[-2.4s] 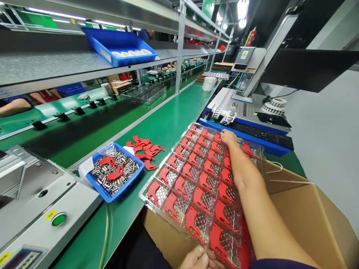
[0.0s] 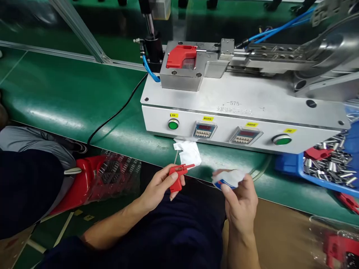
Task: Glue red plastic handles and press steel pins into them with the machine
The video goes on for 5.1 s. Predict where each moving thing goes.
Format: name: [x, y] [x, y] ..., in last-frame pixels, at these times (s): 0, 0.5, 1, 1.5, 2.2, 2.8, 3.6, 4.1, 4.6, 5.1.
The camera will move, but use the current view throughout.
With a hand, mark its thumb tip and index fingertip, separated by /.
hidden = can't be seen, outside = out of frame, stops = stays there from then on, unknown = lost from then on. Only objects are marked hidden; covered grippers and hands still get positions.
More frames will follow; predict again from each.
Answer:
red plastic handle: [177, 177] [181, 180] [181, 180] [182, 180] [168, 159] [166, 159] [169, 156] [169, 155] [170, 156] [162, 150]
white glue bottle: [229, 179] [225, 197] [225, 197] [225, 197] [231, 171] [235, 169] stops
steel pin: hidden hidden hidden hidden hidden hidden outside [220, 38] [221, 46] hidden
red plastic handle: [180, 55] [180, 55] [180, 55] [180, 55] [180, 55] [180, 55] [180, 55] [180, 55] [180, 55] [184, 4]
left hand: [179, 171]/[185, 173] [181, 177]/[187, 179] [183, 179]/[187, 182] [183, 179]/[187, 183] [173, 159]/[169, 148] [173, 161]/[168, 150] [178, 156]/[175, 150] [177, 155]/[174, 149] [176, 155]/[173, 149] [166, 149]/[171, 142]
right hand: [220, 179]/[225, 173] [217, 189]/[217, 191] [215, 189]/[216, 191] [215, 189]/[216, 192] [227, 175]/[230, 163] [310, 168]/[306, 164] outside/[355, 150] [229, 31]/[214, 38] [227, 41]/[213, 54] [203, 10]/[195, 18]

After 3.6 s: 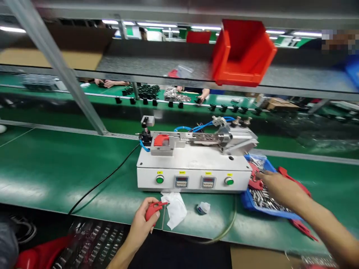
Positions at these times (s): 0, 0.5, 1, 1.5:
red plastic handle: [153, 209] [152, 207] [153, 209] [148, 202]
steel pin: [259, 174] [175, 134] [177, 135] hidden
red plastic handle: [161, 140] [161, 140] [161, 140] [158, 125]
left hand: [160, 207]/[157, 202] [159, 206]/[156, 201] [158, 206]/[156, 201] [151, 201]/[154, 193]
right hand: [266, 183]/[254, 181] [178, 132]/[172, 133] [178, 134]/[174, 137] [166, 125]/[163, 127]

